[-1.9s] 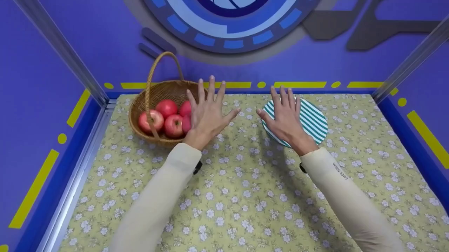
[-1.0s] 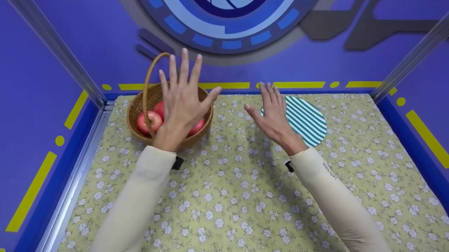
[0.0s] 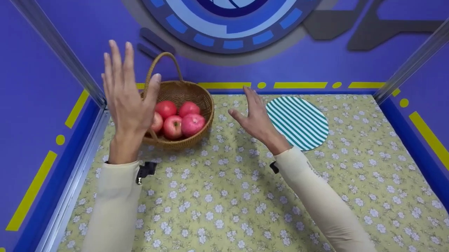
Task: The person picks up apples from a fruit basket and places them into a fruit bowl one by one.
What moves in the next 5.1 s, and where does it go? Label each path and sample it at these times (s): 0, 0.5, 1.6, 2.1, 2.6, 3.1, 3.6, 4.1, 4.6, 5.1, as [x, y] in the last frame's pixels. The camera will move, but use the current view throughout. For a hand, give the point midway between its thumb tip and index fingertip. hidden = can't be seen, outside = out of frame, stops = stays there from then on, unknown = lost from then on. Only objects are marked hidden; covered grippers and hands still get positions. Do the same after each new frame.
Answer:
wicker basket with handle: [171, 115] [171, 115] [171, 115] [171, 115] [170, 115] [171, 114] [174, 114] [182, 114] [190, 112] [191, 113]
pinkish-red apple: [193, 125] [193, 125] [193, 125] [193, 125] [192, 124] [193, 124] [196, 125] [205, 124] [212, 123] [213, 123]
red apple with yellowish top: [173, 127] [173, 127] [173, 127] [173, 127] [173, 127] [174, 127] [176, 127] [184, 127] [190, 126] [192, 126]
left hand: [146, 63] [114, 68] [123, 113] [134, 121] [138, 124] [139, 126] [142, 125] [151, 126] [157, 125] [159, 126]
right hand: [240, 101] [232, 103] [212, 112] [209, 114] [208, 115] [210, 115] [213, 116] [221, 115] [228, 114] [229, 114]

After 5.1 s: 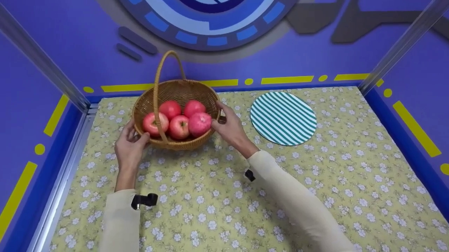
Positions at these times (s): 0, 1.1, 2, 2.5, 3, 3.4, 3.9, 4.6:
wicker basket with handle: [177, 114] [197, 113] [209, 111] [212, 111] [215, 110] stops
pinkish-red apple: [200, 124] [219, 123] [231, 122] [234, 122] [237, 123] stops
red apple with yellowish top: [180, 127] [198, 125] [211, 123] [212, 123] [214, 122] [213, 121] [216, 124] [216, 124]
left hand: [145, 129] [165, 126] [178, 123] [181, 123] [184, 121] [187, 122] stops
right hand: [217, 113] [237, 112] [250, 111] [252, 113] [256, 114] [257, 116] [250, 114] [241, 126]

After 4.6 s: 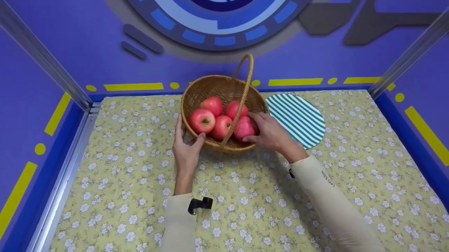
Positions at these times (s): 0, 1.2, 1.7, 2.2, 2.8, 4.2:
pinkish-red apple: [246, 129] [250, 122] [261, 113] [275, 108] [285, 103] [294, 94]
right hand: [247, 129] [252, 123] [264, 113] [276, 108] [288, 105] [298, 94]

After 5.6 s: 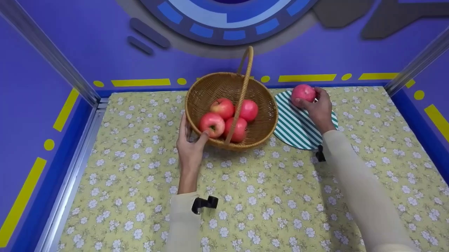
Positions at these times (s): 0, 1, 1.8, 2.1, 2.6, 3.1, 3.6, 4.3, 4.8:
pinkish-red apple: [303, 96] [284, 95] [288, 97] [293, 96] [296, 96] stops
right hand: [308, 96] [294, 91] [294, 95] [299, 99] [302, 99] [308, 94] [291, 94] [267, 106] [248, 118]

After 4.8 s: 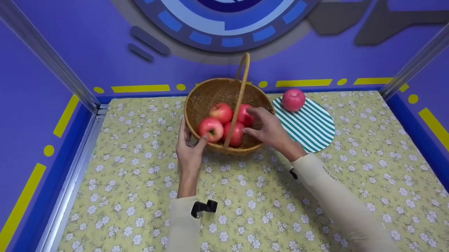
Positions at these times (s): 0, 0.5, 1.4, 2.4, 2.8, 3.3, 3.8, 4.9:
red apple with yellowish top: [234, 134] [234, 134] [234, 135] [236, 132] [243, 127] [253, 122] [267, 119] [288, 117]
right hand: [247, 122] [241, 132] [234, 135] [237, 133] [244, 127] [256, 123] [269, 118] [290, 116]

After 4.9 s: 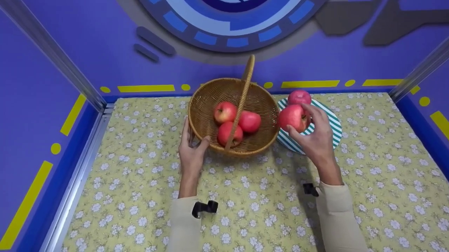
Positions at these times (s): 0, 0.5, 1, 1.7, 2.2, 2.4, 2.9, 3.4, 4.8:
red apple with yellowish top: [293, 119] [300, 122] [300, 126] [296, 132] [298, 132] [299, 131] [300, 129] [295, 123] [288, 118]
right hand: [296, 118] [302, 122] [301, 125] [297, 130] [300, 130] [303, 131] [305, 131] [301, 125] [295, 119]

